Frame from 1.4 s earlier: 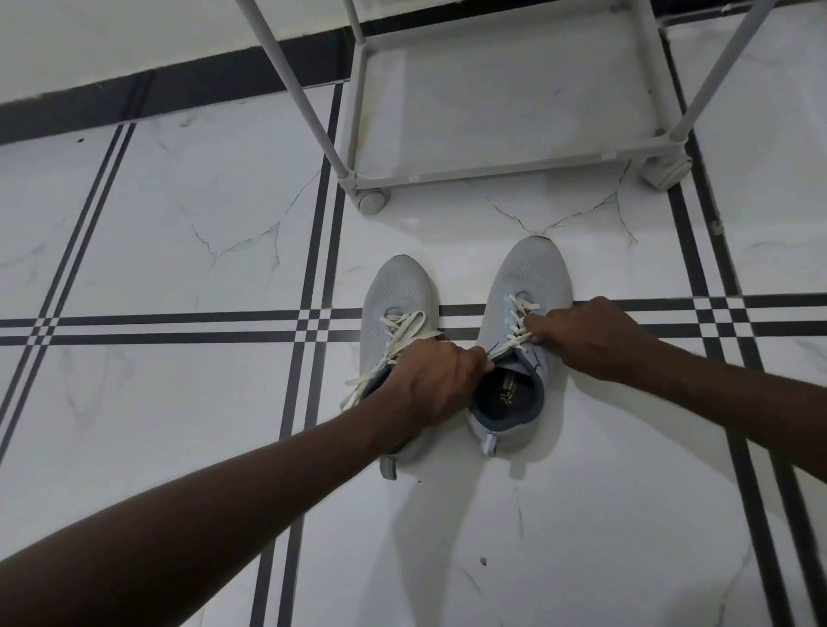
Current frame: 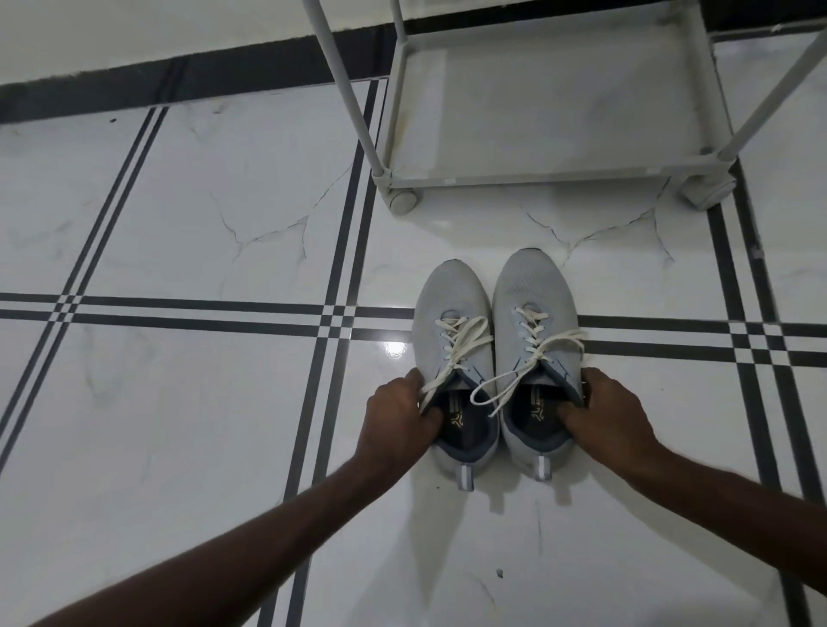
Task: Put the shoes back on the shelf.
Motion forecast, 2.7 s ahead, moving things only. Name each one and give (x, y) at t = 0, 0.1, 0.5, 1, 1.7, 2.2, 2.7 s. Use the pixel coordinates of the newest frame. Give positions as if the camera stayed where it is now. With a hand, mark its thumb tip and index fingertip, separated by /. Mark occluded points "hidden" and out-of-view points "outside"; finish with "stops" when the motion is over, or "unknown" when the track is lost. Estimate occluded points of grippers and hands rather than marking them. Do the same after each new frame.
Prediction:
grey sneaker with white laces: (456, 362) (454, 355) (450, 223) hidden hidden outside outside
grey sneaker with white laces: (538, 356) (539, 348) (642, 221) hidden hidden outside outside
left hand: (430, 408)/(422, 402) (428, 402)/(421, 394) (392, 340)/(403, 299) unknown
right hand: (556, 405)/(567, 392) (559, 401)/(570, 391) (720, 341)/(730, 320) unknown

